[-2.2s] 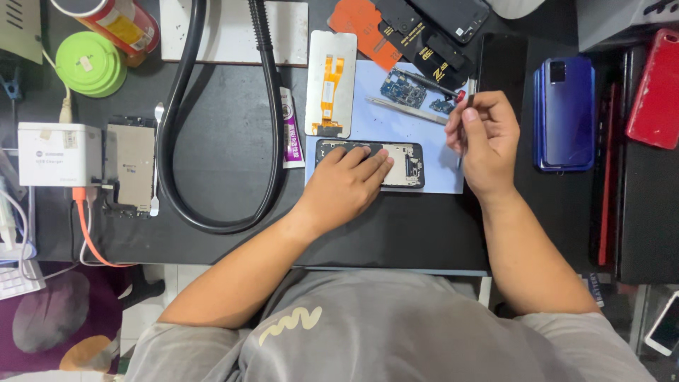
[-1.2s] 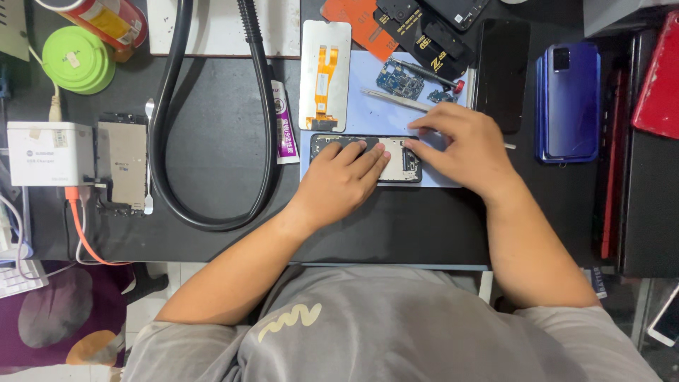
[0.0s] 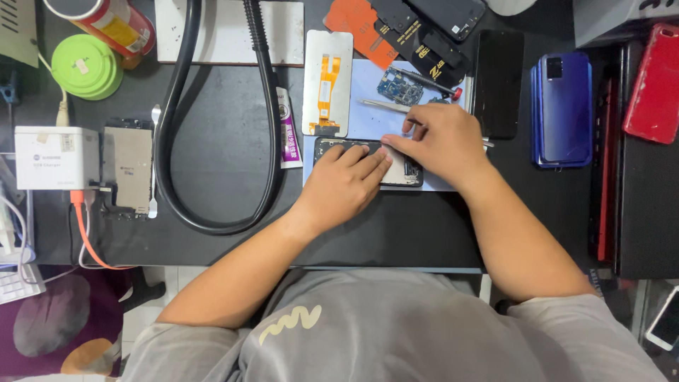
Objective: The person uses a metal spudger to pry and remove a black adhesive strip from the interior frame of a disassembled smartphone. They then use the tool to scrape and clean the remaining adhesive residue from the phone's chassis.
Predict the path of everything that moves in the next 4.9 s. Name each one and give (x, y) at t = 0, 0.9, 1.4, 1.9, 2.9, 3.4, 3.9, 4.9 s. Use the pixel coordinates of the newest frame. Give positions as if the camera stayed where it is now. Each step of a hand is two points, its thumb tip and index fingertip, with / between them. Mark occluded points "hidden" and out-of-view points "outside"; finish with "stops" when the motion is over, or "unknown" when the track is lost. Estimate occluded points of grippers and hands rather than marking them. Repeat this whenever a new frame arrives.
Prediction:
black smartphone chassis frame: (369, 163) (369, 163) (369, 163) (366, 161) (385, 176) (339, 145) (385, 162) (381, 167)
silver metal spudger with flat blade: (439, 136) hidden hidden hidden (477, 106) (489, 104) (497, 104) (462, 148)
left hand: (376, 182)/(388, 156) (373, 183)/(384, 158) (370, 190)/(383, 162) (369, 183)/(381, 162) (377, 185)/(385, 164) (330, 111)/(360, 111) (373, 125)/(426, 133) (365, 107)/(422, 130)
right hand: (387, 142)/(410, 134) (412, 106)/(432, 81) (472, 81)/(473, 72) (473, 84)/(476, 79) (480, 84)/(480, 77) (477, 93)/(497, 66) (476, 84)/(482, 72) (427, 125)/(434, 123)

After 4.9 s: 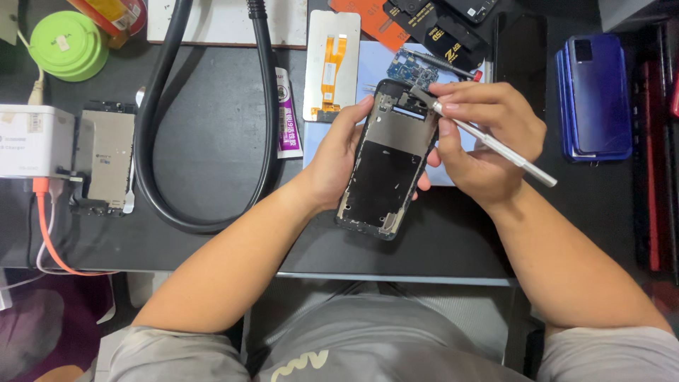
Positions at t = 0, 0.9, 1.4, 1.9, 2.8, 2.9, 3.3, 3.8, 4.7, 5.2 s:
black smartphone chassis frame: (387, 159) (391, 164) (393, 165) (395, 167) (396, 170) (397, 169) (398, 168) (396, 172) stops
left hand: (367, 94)/(433, 121) (374, 99)/(437, 132) (377, 101)/(439, 133) (377, 99)/(442, 133) (377, 104)/(442, 135) (377, 104)/(441, 135) (379, 102)/(443, 138) (376, 105)/(443, 138) (383, 108)/(446, 145) (382, 110)/(446, 143)
right hand: (440, 112)/(450, 107) (432, 118)/(439, 108) (430, 117)/(439, 110) (433, 114)/(444, 107) (435, 110)/(448, 110) (433, 113)/(444, 110) (428, 113)/(440, 108) (435, 114)/(447, 113) (430, 115)/(444, 112) (428, 118)/(440, 117)

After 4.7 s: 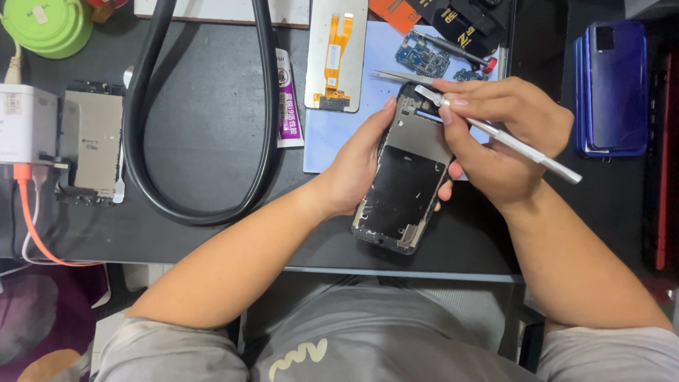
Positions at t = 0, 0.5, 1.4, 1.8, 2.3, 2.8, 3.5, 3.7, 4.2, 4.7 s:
black smartphone chassis frame: (405, 168) (407, 169) (408, 168) (414, 171) (407, 170) (409, 168) (409, 169) (408, 164) (403, 147) (400, 138)
silver metal spudger with flat blade: (499, 135) (494, 134) (503, 141) (500, 119) (474, 122) (498, 115) (503, 116) (507, 120) (539, 101) (505, 129)
left hand: (390, 96)/(457, 138) (389, 98)/(456, 135) (391, 96)/(458, 141) (402, 106)/(455, 141) (403, 107)/(447, 147) (402, 102)/(453, 143) (403, 108)/(450, 144) (397, 99)/(453, 130) (367, 73)/(447, 109) (351, 80)/(434, 99)
right hand: (442, 105)/(458, 102) (440, 108)/(453, 107) (444, 107)/(469, 104) (431, 115)/(495, 104) (427, 97)/(454, 119) (461, 78)/(485, 105) (438, 100)/(487, 109) (449, 95)/(498, 111) (512, 72)/(535, 58) (462, 97)/(483, 95)

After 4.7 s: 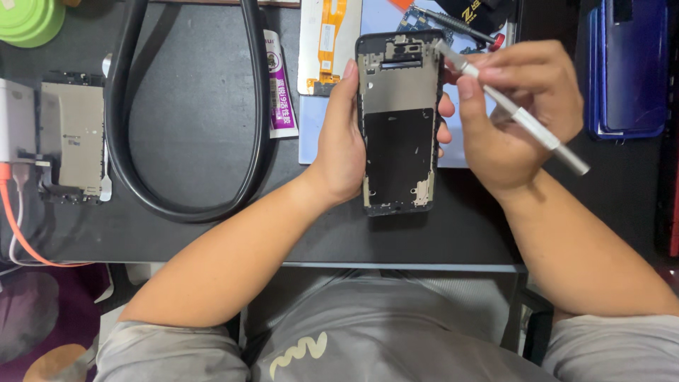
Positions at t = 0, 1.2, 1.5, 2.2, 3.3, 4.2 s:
black smartphone chassis frame: (400, 122) (406, 132) (407, 131) (411, 140) stops
silver metal spudger with flat blade: (512, 109) (499, 124) (497, 120) (522, 127) (521, 132) (514, 137)
left hand: (346, 59)/(436, 78) (354, 98)/(422, 100) (357, 97)/(420, 90) (351, 82)/(449, 111) (354, 83)/(451, 109) (361, 114)/(437, 122)
right hand: (467, 75)/(489, 73) (459, 84)/(482, 85) (458, 82)/(479, 87) (477, 99)/(501, 99) stops

